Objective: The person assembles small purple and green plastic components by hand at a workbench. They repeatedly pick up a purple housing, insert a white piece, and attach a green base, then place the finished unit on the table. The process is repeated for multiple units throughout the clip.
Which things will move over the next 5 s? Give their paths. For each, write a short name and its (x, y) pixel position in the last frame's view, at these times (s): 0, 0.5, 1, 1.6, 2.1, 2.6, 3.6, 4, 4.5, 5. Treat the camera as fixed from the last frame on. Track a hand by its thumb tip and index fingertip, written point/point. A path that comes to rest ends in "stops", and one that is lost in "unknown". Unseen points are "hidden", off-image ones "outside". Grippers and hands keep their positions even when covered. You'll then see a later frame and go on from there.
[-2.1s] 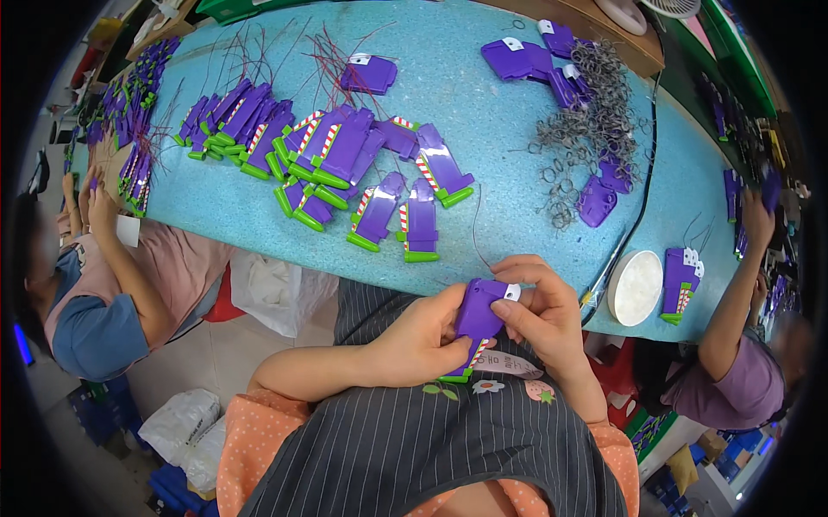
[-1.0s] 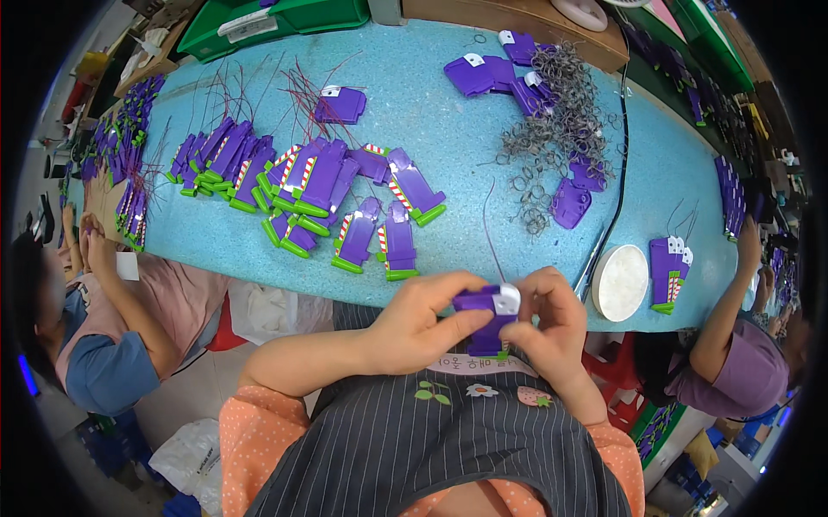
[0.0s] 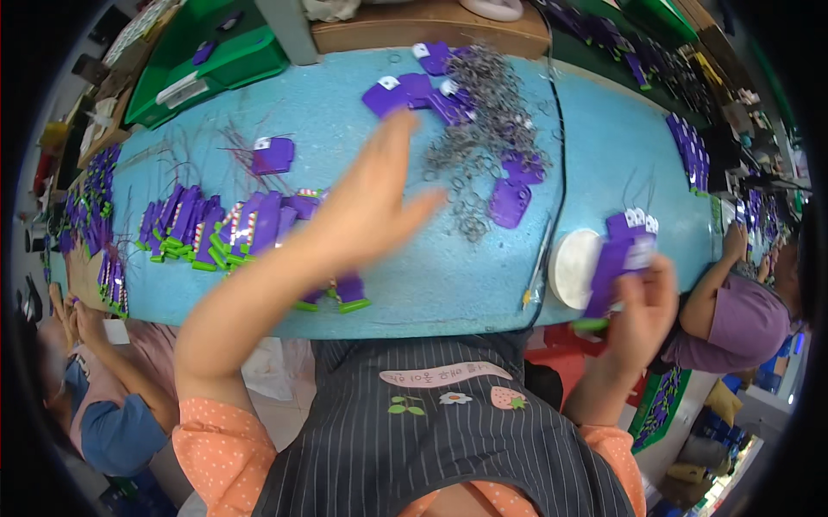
purple and green toy wing assembly: (613, 274) (623, 241) (619, 247) stops
purple cover with white corner: (386, 97) (413, 155) (418, 315) (420, 258) stops
purple housing half: hidden hidden (406, 322) (333, 291) (343, 258) (411, 312) (419, 319) (385, 291) (397, 301) (352, 291)
purple wing with green tip: (349, 223) (349, 223) (349, 223) (349, 223) (396, 293) (395, 357) (396, 352) (397, 350) (411, 349) (370, 336)
left hand: (439, 196)/(418, 127) (410, 179)/(421, 123) (401, 352)/(409, 293) (322, 292)/(333, 273) (334, 272)/(355, 246) (404, 320)/(416, 313) (417, 336)/(417, 305) (390, 311)/(405, 287) (404, 326)/(407, 290) (359, 312)/(367, 279)
right hand: (621, 274)/(635, 256) (599, 250)/(633, 221) (421, 356)/(432, 278) (403, 285)/(403, 213) (441, 302)/(419, 298) (451, 200)/(430, 186) (442, 292)/(443, 287) (451, 270)/(455, 242) (413, 312)/(412, 297) (523, 219)/(520, 211)

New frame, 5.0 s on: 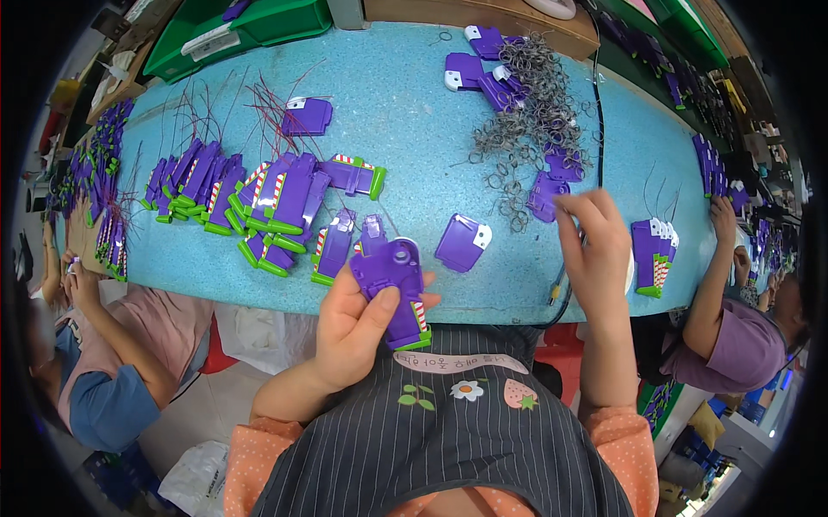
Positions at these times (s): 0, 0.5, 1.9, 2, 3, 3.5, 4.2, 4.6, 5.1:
purple cover with white corner: (462, 243) (462, 243) (462, 243) (462, 243) (462, 243) (496, 320) (463, 322) (471, 329) (471, 322)
purple housing half: (387, 269) (423, 275) (502, 231) (499, 239) (447, 336) (436, 315) (448, 311) hidden hidden
purple wing with green tip: (406, 319) (435, 328) (509, 289) (504, 298) (448, 377) (439, 367) (446, 367) (455, 371) (472, 355)
small metal spring: hidden hidden (637, 273) (637, 274) (462, 337) (450, 300) hidden hidden hidden
left hand: (394, 292)/(403, 258) (426, 295)/(434, 262) (512, 244)/(521, 228) (504, 256)/(514, 237) (435, 363)/(457, 333) (435, 347)/(447, 298) (458, 347)/(469, 320) (455, 345)/(462, 326) (469, 336)/(472, 315)
right hand: (564, 214)/(563, 206) (523, 256)/(528, 256) (642, 282)/(645, 287) (644, 285)/(646, 290) (481, 289)/(493, 269) (501, 319)/(500, 296) (476, 322)/(476, 287) (485, 323)/(492, 307) (480, 331)/(496, 321)

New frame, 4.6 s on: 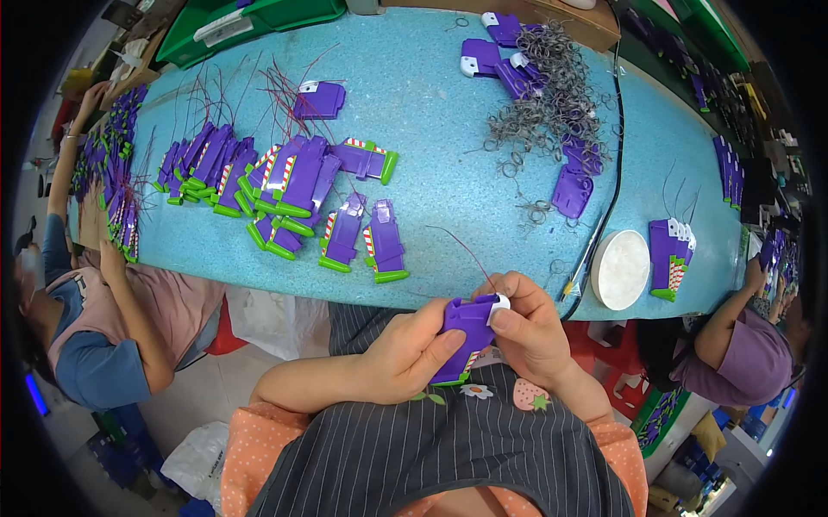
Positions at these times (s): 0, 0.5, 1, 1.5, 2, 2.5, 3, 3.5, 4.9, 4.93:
purple cover with white corner: (476, 321) (476, 313) (461, 275) (471, 299) (698, 281) (661, 233) stops
purple wing with green tip: (457, 363) (474, 345) (478, 307) (580, 307) (661, 303) (662, 268) stops
purple cover with white corner: (479, 58) (479, 58) (479, 58) (479, 58) (479, 58) (457, 36) (467, 268) (457, 255) (459, 228) (459, 228)
purple housing half: hidden hidden hidden hidden hidden hidden (461, 270) (384, 278) (422, 266) (428, 271)
purple wing with green tip: (386, 240) (386, 240) (386, 240) (386, 240) (386, 240) (386, 240) (386, 240) (386, 240) (430, 318) (435, 323)
left hand: (460, 336)/(469, 317) (475, 328)/(480, 306) (460, 286)/(462, 273) (474, 315)/(470, 289) (484, 76)/(440, 56) (449, 71)/(427, 61) (442, 314)/(448, 261) (364, 282)/(368, 265) (424, 284)/(439, 258) (428, 290)/(443, 261)
right hand: (491, 315)/(500, 299) (486, 323)/(503, 314) (482, 329)/(485, 323) (482, 318)/(484, 307) (682, 294)/(691, 272) (663, 248)/(680, 245) (453, 310)/(473, 233) (452, 288)/(463, 216) (493, 272)/(489, 250) (494, 277)/(491, 257)

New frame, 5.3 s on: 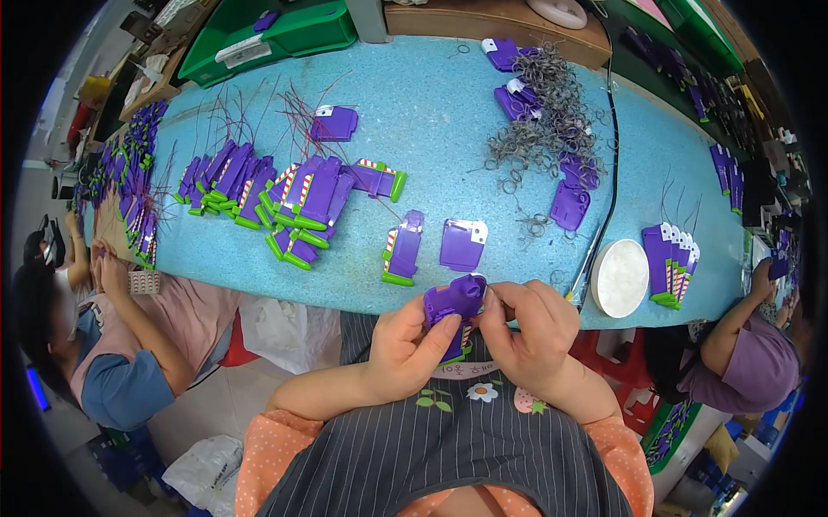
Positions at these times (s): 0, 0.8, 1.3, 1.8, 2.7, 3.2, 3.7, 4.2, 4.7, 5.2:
purple cover with white corner: (463, 244) (463, 244) (463, 244) (463, 244) (463, 244) (463, 244) (462, 244) (478, 324) (471, 318) (462, 324)
purple housing half: (454, 300) (447, 289) (453, 282) (425, 268) (481, 294) (498, 314) (425, 319) (458, 324) (457, 306) hidden
purple wing with green tip: (455, 343) (440, 347) (466, 332) (448, 315) (477, 340) (478, 354) (433, 360) (454, 374) (447, 367) (451, 357)
small metal spring: hidden hidden hidden (556, 278) (605, 293) (517, 310) (437, 309) hidden hidden hidden
left hand: (451, 322)/(468, 291) (449, 315)/(466, 288) (454, 312)/(464, 276) (425, 292)/(437, 258) (475, 319)/(495, 285) (479, 337)/(503, 310) (423, 342)/(446, 310) (466, 363)/(485, 316) (466, 333)/(470, 323) (458, 346)/(466, 328)
right hand: (490, 297)/(497, 289) (510, 231)/(523, 214) (469, 295)/(466, 285) (569, 282)/(585, 274) (611, 301)/(613, 301) (532, 311)/(539, 300) (476, 255)/(491, 233) (496, 325)/(488, 298) (484, 317)/(499, 270) (475, 332)/(493, 321)

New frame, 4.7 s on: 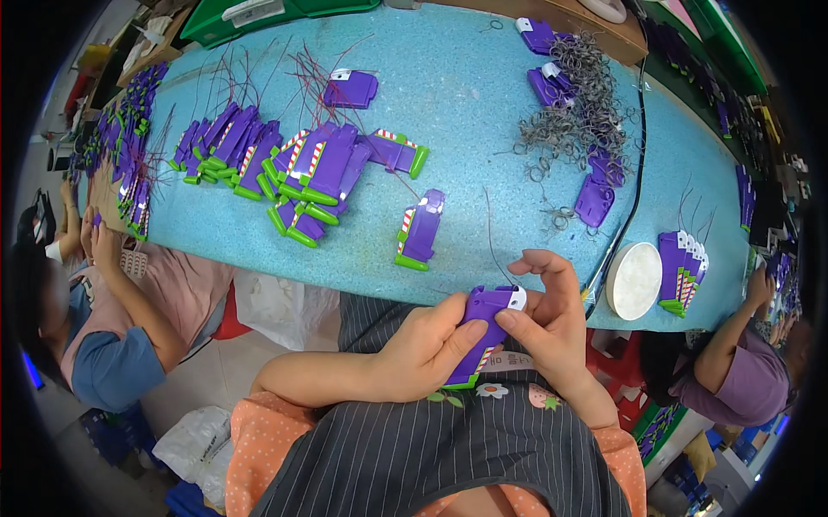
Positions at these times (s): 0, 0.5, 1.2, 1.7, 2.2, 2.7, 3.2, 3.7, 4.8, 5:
purple cover with white corner: (493, 313) (482, 320) (475, 283) (494, 262) (487, 281) (609, 287) (668, 244) stops
purple wing with green tip: (467, 366) (469, 357) (496, 323) (517, 306) (505, 314) (589, 319) (666, 277) (673, 282) stops
purple cover with white corner: (351, 89) (351, 89) (351, 89) (351, 89) (351, 89) (351, 89) (342, 71) (520, 296) (494, 241) (494, 241)
purple housing half: hidden hidden hidden hidden hidden hidden hidden hidden (409, 224) (448, 234)
purple wing with green tip: (419, 230) (419, 230) (419, 230) (419, 230) (419, 230) (419, 230) (419, 230) (419, 230) (455, 284) (454, 298)
left hand: (484, 327)/(487, 315) (473, 340)/(482, 320) (475, 299)/(479, 281) (499, 279)/(504, 261) (492, 298)/(492, 287) (490, 282)/(483, 241) (327, 86)/(324, 77) (491, 320)/(525, 282) (398, 232)/(422, 215) (448, 247)/(465, 231)
right hand: (503, 310)/(521, 261) (494, 327)/(513, 317) (510, 332)/(515, 324) (526, 333)/(518, 326) (498, 323)/(497, 318) (601, 304)/(615, 278) (680, 256)/(697, 252) (508, 346)/(522, 258) (475, 324)/(471, 297) (498, 339)/(481, 299)

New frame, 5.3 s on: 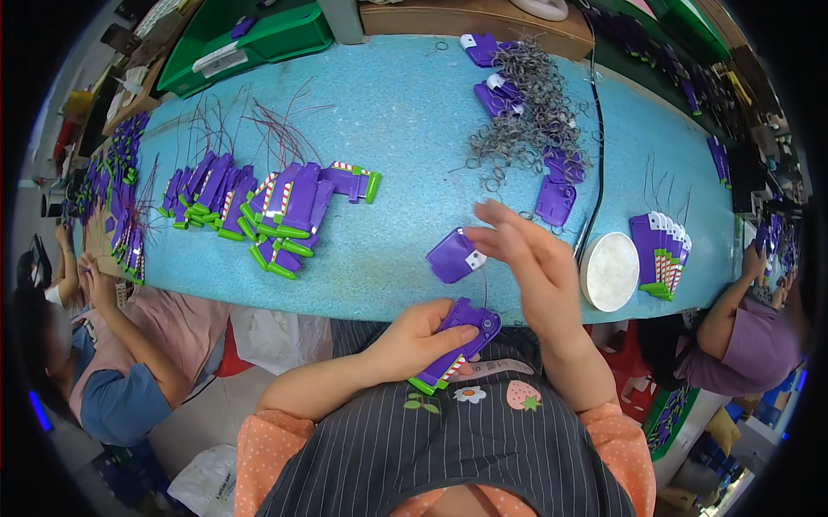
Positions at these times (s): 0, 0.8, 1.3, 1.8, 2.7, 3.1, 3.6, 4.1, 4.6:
purple housing half: (471, 324) (460, 301) (484, 342) (463, 302) (428, 286) (441, 291) (477, 301) (488, 300) (479, 327)
purple wing with green tip: (440, 367) (454, 347) hidden hidden (444, 329) (450, 342) (470, 351) (474, 351) hidden
small metal spring: hidden hidden hidden hidden hidden (606, 288) (618, 270) (527, 300) (497, 326)
left hand: (473, 331)/(478, 329) (453, 324)/(468, 298) (464, 349)/(478, 326) (452, 314)/(456, 284) (430, 305)/(441, 276) (439, 311)/(452, 285) (466, 328)/(485, 293) (478, 327)/(495, 289) (462, 348)/(475, 327)
right hand: (504, 235)/(488, 207) (497, 295)/(501, 289) (502, 254)/(502, 246) (475, 300)/(467, 275) (568, 247)/(572, 241) (622, 297)/(626, 293) (625, 289)/(631, 285) (546, 313)/(548, 307) (513, 322)/(525, 311)

